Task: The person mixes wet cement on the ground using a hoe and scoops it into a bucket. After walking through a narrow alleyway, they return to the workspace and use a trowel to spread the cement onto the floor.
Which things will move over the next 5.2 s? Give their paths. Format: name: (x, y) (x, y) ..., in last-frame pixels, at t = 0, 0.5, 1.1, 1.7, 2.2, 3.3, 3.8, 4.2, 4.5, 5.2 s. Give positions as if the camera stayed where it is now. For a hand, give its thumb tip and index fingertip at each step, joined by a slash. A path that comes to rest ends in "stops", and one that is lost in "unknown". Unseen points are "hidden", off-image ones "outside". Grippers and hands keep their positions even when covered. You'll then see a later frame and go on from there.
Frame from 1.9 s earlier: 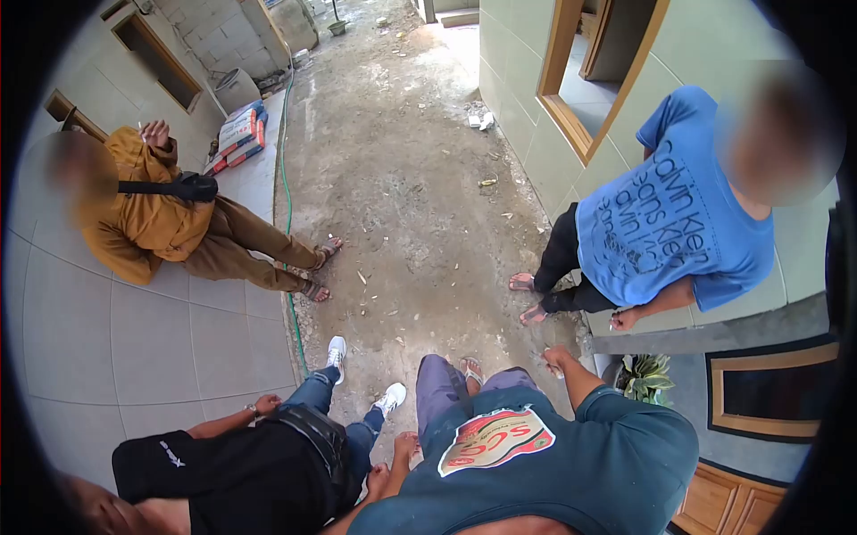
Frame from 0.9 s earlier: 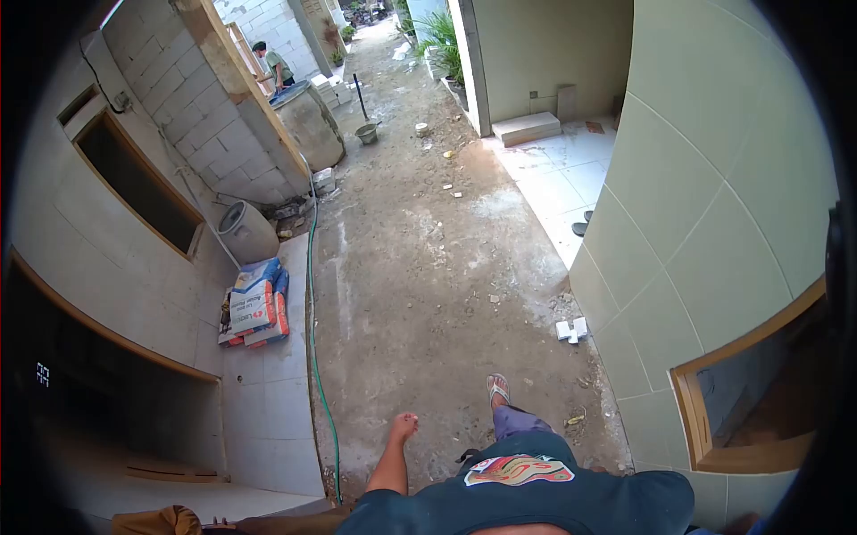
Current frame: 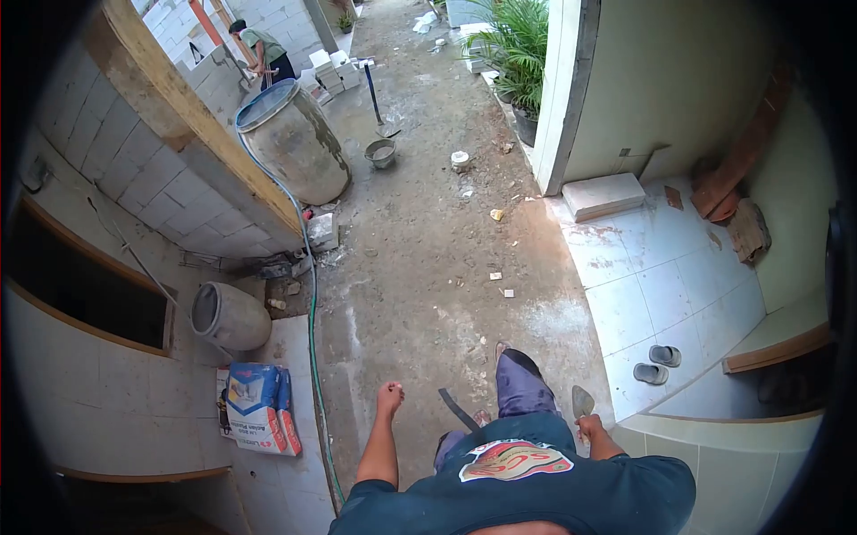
pointed trowel with pale handle: (583, 407) (558, 235) (493, 140) (468, 78) (452, 71) (397, 127) (390, 129) (378, 128) (399, 133) (392, 120)
blue-handled hoe: (375, 102) (375, 102) (375, 102) (376, 100) (372, 125) (392, 117) stops
left hand: (400, 383)/(401, 384) (404, 267)/(403, 268) (369, 142)/(368, 145) (384, 72)/(382, 72) (377, 94)/(373, 96) (393, 89)/(395, 93) stops
right hand: (575, 418)/(575, 422) (554, 246)/(557, 249) (488, 143)/(490, 146) (465, 81)/(468, 83) (449, 73)/(452, 73) (400, 126)/(406, 125) (397, 125)/(403, 126) (388, 124)/(393, 124) (403, 130)/(408, 129) (399, 119)/(405, 119)

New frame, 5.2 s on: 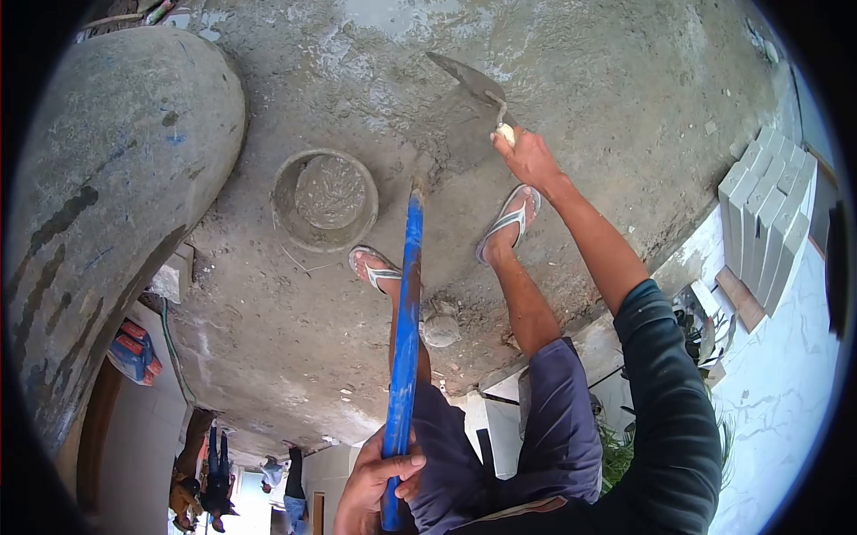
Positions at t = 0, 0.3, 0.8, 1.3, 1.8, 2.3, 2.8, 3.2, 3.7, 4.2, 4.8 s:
pointed trowel with pale handle: (487, 92) (460, 151) (462, 154) (463, 174) (619, 228) (695, 128) outside (596, 3) outside outside outside
blue-handled hoe: (410, 274) (418, 270) (409, 275) (430, 277) (629, 254) (661, 35) (584, 46) (564, 59) (565, 50) (594, 55) (597, 65)
left hand: (420, 457)/(412, 436) (435, 458)/(421, 437) (419, 455)/(411, 437) (448, 456)/(434, 435) (573, 495)/(570, 469) (671, 227)/(659, 211) (628, 211)/(609, 195) (602, 221)/(586, 204) (568, 221)/(560, 195) (585, 216)/(585, 197) (588, 217)/(586, 197)
right hand: (495, 140)/(511, 143) (471, 178)/(488, 179) (478, 181)/(493, 180) (467, 211)/(480, 216) (615, 255)/(613, 263) (695, 181)/(697, 179) (628, 12)/(635, 21) (619, 32)/(628, 35) (587, 17)/(589, 27) outside/(622, 2) (598, 12)/(603, 16)

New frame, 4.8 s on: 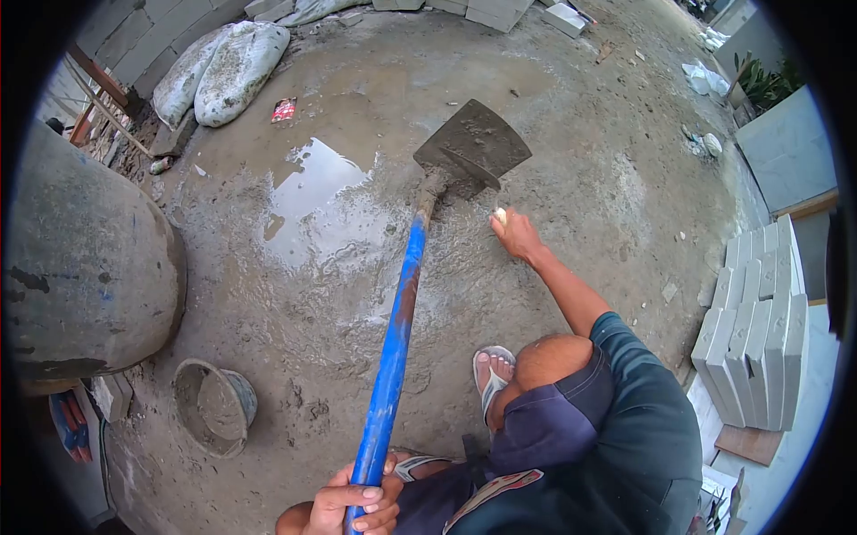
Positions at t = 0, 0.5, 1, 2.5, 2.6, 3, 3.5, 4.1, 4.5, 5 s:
pointed trowel with pale handle: (482, 175) (482, 162) (491, 103) (432, 149) (473, 130) (458, 177) (479, 162) (503, 151) (504, 142) (501, 144)
blue-handled hoe: (407, 288) (400, 282) (394, 282) (390, 287) (391, 286) (396, 285) (404, 282) (402, 279) (371, 310) (376, 314)
left hand: (374, 491)/(390, 465) (357, 485)/(382, 461) (339, 479)/(373, 459) (326, 468)/(365, 461) unknown
right hand: (489, 211)/(502, 214) (483, 209)/(501, 209) (483, 166)/(497, 171) (445, 194)/(464, 197) (458, 182)/(475, 189) (462, 209)/(476, 218) (487, 206)/(503, 209) (497, 193)/(511, 200) (501, 199)/(511, 193) (501, 198)/(512, 192)

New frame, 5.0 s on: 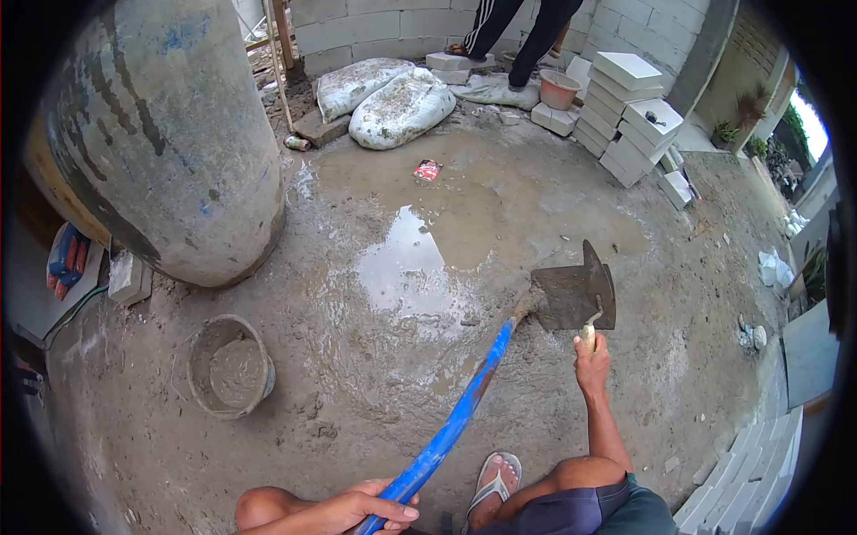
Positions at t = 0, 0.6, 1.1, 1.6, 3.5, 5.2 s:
pointed trowel with pale handle: (597, 290) (598, 294) (595, 285) (613, 293) (489, 345) (516, 375)
blue-handled hoe: (483, 376) (485, 378) (489, 380) (498, 373) outside (165, 495)
left hand: (415, 517)/(418, 503) (422, 512)/(425, 502) (421, 499)/(431, 492) (433, 534)/(463, 485) unknown
right hand: (579, 334)/(588, 333) (579, 332)/(584, 331) (575, 330)/(577, 331) (589, 339)/(589, 342) (500, 363)/(507, 376) (520, 399)/(521, 416)

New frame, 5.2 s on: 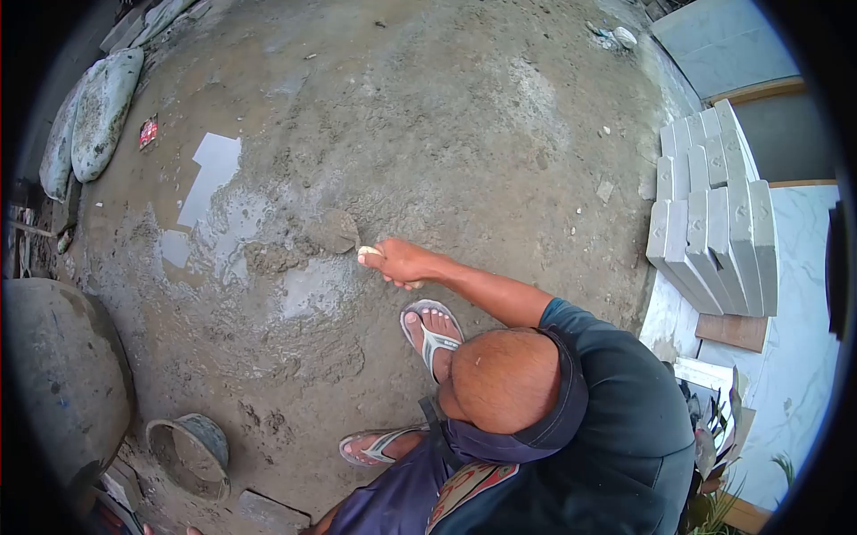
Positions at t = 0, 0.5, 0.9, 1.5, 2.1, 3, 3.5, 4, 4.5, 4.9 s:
pointed trowel with pale handle: (340, 237) (445, 156) (400, 155) (344, 198) (328, 286) (300, 171) (297, 163) (280, 287) (263, 203) (292, 188)
left hand: (187, 531)/outside (322, 503)/(298, 492) (312, 504)/(284, 483) (297, 503)/(272, 485) (299, 513)/(272, 493) (295, 522)/(264, 501) (303, 527)/(262, 498) (300, 513)/(263, 485) stops
right hand: (364, 256)/(384, 268) (453, 178)/(457, 197) (415, 183)/(425, 189) (371, 223)/(379, 223) (365, 306)/(376, 302) (321, 190)/(347, 197) (317, 164)/(338, 174) (321, 300)/(340, 282) (310, 246)/(323, 223) (325, 221)/(340, 203)

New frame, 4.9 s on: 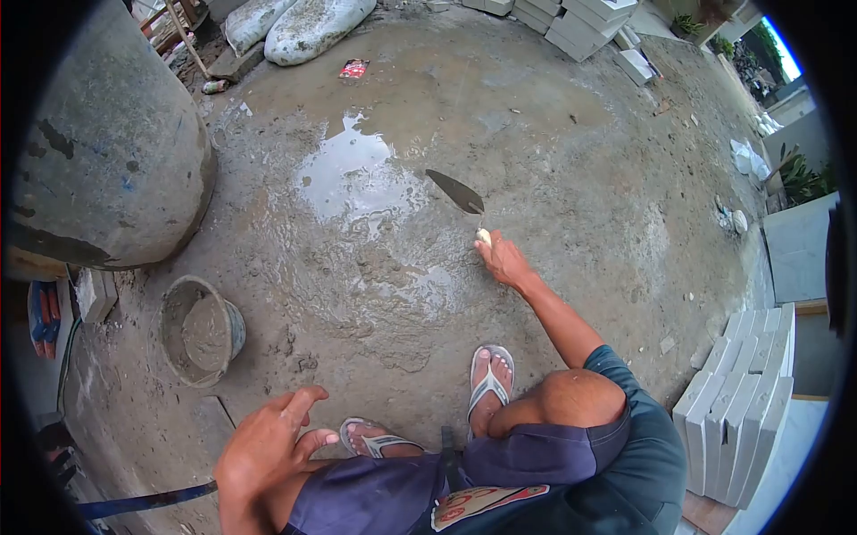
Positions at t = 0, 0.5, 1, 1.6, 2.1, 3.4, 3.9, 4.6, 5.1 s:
pointed trowel with pale handle: (467, 201) (531, 204) (380, 257) (405, 223) (409, 209) (431, 252) (574, 321) (618, 304) (635, 314)
left hand: (337, 436)/(318, 395) (325, 443)/(305, 401) (334, 433)/(315, 391) (370, 406)/(363, 363) (422, 390)/(417, 345) (353, 413)/(349, 368) (351, 419)/(348, 377) (343, 417)/(339, 375) (333, 426)/(327, 388)
right hand: (478, 241)/(492, 236) (536, 208)/(533, 225) (405, 276)/(421, 276) (436, 273)/(453, 265) (432, 261)/(455, 259) (454, 279)/(471, 299) (576, 342)/(569, 360) (611, 318)/(606, 333) (634, 327)/(633, 343)

